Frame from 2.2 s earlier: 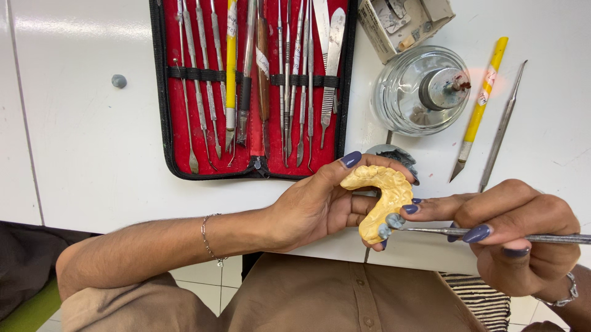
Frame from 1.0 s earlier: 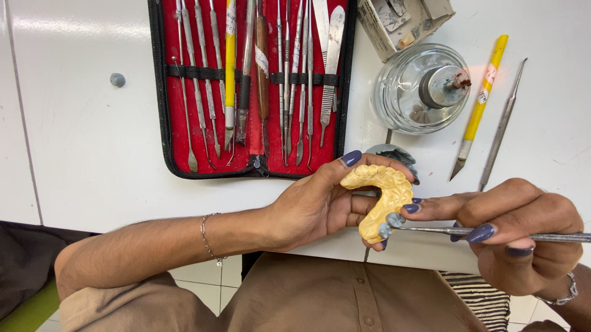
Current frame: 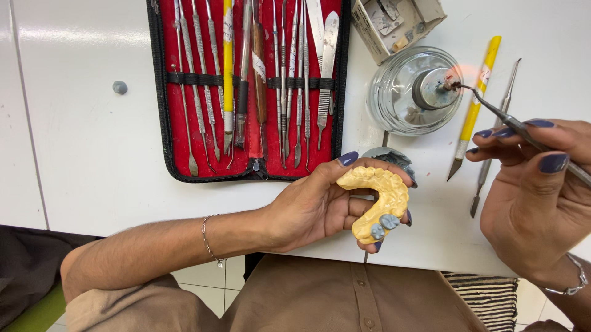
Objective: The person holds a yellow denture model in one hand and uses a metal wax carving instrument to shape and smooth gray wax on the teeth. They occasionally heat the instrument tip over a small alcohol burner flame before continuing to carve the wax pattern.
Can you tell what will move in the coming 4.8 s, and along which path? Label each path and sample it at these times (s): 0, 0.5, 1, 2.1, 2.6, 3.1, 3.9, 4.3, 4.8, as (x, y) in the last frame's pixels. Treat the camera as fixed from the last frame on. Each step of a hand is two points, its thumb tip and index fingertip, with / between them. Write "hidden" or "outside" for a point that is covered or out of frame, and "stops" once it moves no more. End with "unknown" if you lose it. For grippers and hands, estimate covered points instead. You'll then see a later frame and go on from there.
yellow denture model with gray wax teeth: (389, 193) (376, 173) (378, 175) (385, 180) (389, 183) stops
metal wax carving instrument: (531, 136) (517, 163) (513, 152) (528, 148) (496, 219) stops
left hand: (352, 154)/(403, 186) (329, 136)/(390, 154) (331, 138)/(391, 154) (341, 141)/(394, 158) (343, 143)/(391, 162) (340, 143)/(394, 160) (339, 144)/(390, 163) (343, 145)/(391, 164) (345, 144)/(392, 164)
right hand: (546, 167)/(530, 151) (527, 151)/(494, 175) (488, 141)/(469, 157) (529, 178)/(523, 148) (533, 222)/(486, 218) (529, 217)/(484, 211) (520, 221)/(480, 210) (527, 220)/(485, 210) (523, 223)/(483, 212)

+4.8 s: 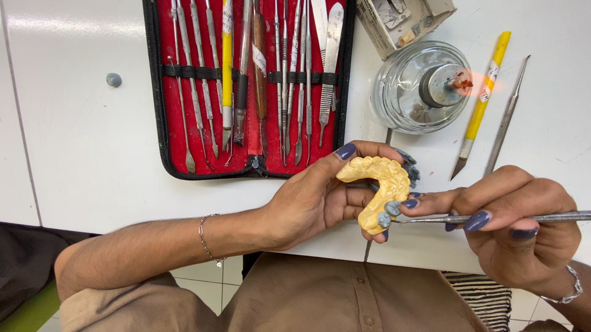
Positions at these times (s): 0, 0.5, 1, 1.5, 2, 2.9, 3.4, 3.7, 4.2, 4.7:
yellow denture model with gray wax teeth: (391, 184) (390, 182) (391, 181) (390, 183) (389, 184) (390, 184) (389, 183) (389, 183) (385, 175) (379, 164)
metal wax carving instrument: (499, 219) (498, 216) (497, 214) (495, 218) (493, 220) (496, 217) (503, 215) (556, 159) (548, 128) (550, 134)
left hand: (344, 143)/(393, 163) (347, 143)/(393, 163) (348, 145)/(393, 162) (346, 143)/(395, 160) (345, 144)/(395, 160) (349, 144)/(395, 161) (345, 141)/(394, 160) (347, 139)/(396, 159) (340, 129)/(384, 151) (327, 122)/(373, 140)
right hand: (528, 223)/(486, 211) (523, 220)/(483, 208) (527, 216)/(485, 205) (515, 219)/(474, 207) (519, 223)/(478, 210) (516, 219)/(476, 205) (516, 220)/(474, 213) (589, 178)/(564, 170) (552, 149)/(545, 129) (574, 142)/(550, 144)

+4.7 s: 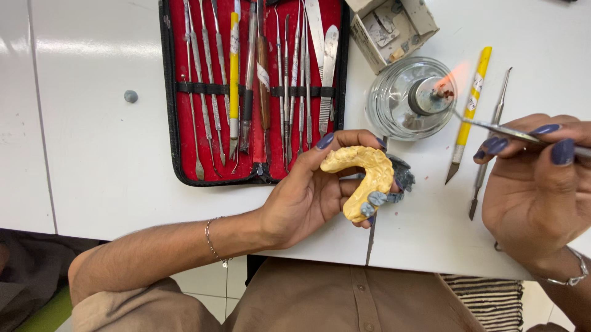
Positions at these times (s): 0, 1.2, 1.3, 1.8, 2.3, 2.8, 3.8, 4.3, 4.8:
yellow denture model with gray wax teeth: (377, 172) (373, 172) (373, 171) (372, 160) (385, 169) (387, 176) stops
metal wax carving instrument: (534, 141) (538, 153) (541, 143) (532, 132) (508, 225) (509, 220) stops
left hand: (327, 135)/(371, 150) (322, 136)/(372, 145) (320, 136)/(372, 142) (311, 141)/(374, 130) (328, 165)/(383, 145) (335, 160)/(387, 145) (340, 159)/(385, 145) stops
right hand: (555, 148)/(534, 150) (564, 157)/(548, 154) (552, 159)/(540, 152) (531, 145)/(525, 132) (536, 229)/(503, 214) (545, 220)/(501, 212) (559, 214)/(506, 215) (562, 209)/(507, 216) (552, 209)/(502, 207)

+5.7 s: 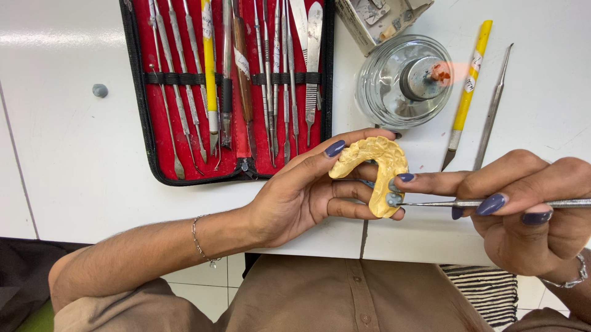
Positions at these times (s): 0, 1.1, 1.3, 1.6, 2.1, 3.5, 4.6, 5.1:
yellow denture model with gray wax teeth: (387, 162) (387, 165) (387, 165) (388, 165) (388, 166) (387, 166) (371, 166) (351, 194)
metal wax carving instrument: (502, 204) (503, 206) (502, 207) (503, 205) (502, 210) (530, 192) (540, 117) (524, 123)
left hand: (336, 143)/(386, 132) (336, 147)/(385, 135) (336, 146)/(386, 134) (336, 145)/(385, 135) (336, 147)/(385, 136) (336, 149)/(383, 141) (335, 185)/(359, 146) (344, 209)/(353, 187)
right hand: (541, 204)/(503, 200) (546, 199)/(497, 197) (552, 205)/(498, 201) (553, 204)/(496, 200) (560, 205)/(496, 206) (569, 184)/(509, 174) (552, 166)/(532, 145) (538, 154)/(524, 138)

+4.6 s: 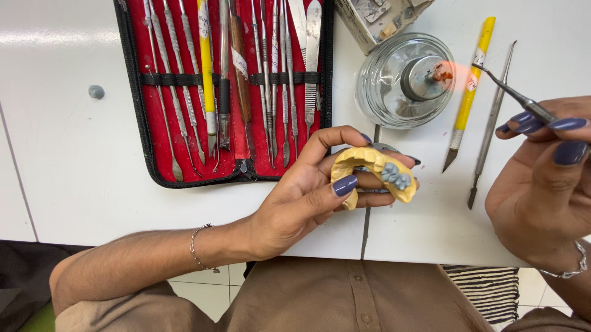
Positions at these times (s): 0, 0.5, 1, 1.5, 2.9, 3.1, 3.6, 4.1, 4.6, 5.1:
yellow denture model with gray wax teeth: (375, 163) (355, 191) (362, 213) (360, 177) (377, 194) (379, 202) stops
metal wax carving instrument: (545, 116) (529, 122) (524, 123) (527, 123) (516, 230) (512, 228) (509, 230) (501, 228) stops
left hand: (339, 182)/(362, 144) (348, 206)/(356, 185) (358, 230)/(374, 206) (335, 178)/(356, 161) (370, 232)/(379, 171) (370, 240)/(380, 180) stops
right hand: (556, 165)/(536, 144) (542, 153)/(528, 137) (542, 156)/(527, 141) (563, 158)/(528, 150) (538, 250)/(529, 225) (541, 249)/(526, 224) (548, 243)/(525, 220) (531, 235)/(514, 214) (534, 233)/(503, 213) (532, 233)/(506, 212)

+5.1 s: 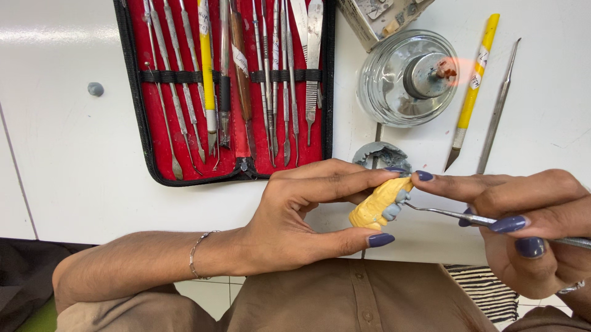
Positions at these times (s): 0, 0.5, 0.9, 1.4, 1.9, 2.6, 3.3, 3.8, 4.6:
yellow denture model with gray wax teeth: (379, 202) (378, 198) (376, 195) (375, 195) (376, 197) (377, 197) (376, 188) stops
metal wax carving instrument: (504, 225) (505, 222) (498, 218) (497, 217) (499, 218) (496, 220) (546, 188) (531, 125) (530, 119)
left hand: (371, 238)/(382, 178) (368, 232)/(388, 169) (367, 231)/(387, 167) (367, 230)/(387, 166) (367, 233)/(387, 168) (367, 231)/(386, 168) (359, 213)/(384, 157) (349, 188)/(356, 156) (353, 186)/(360, 165)
right hand: (534, 233)/(508, 212) (537, 233)/(508, 212) (507, 221)/(502, 204) (509, 226)/(499, 209) (523, 221)/(508, 198) (515, 227)/(492, 200) (580, 211)/(530, 175) (536, 151)/(531, 139) (545, 151)/(532, 139)

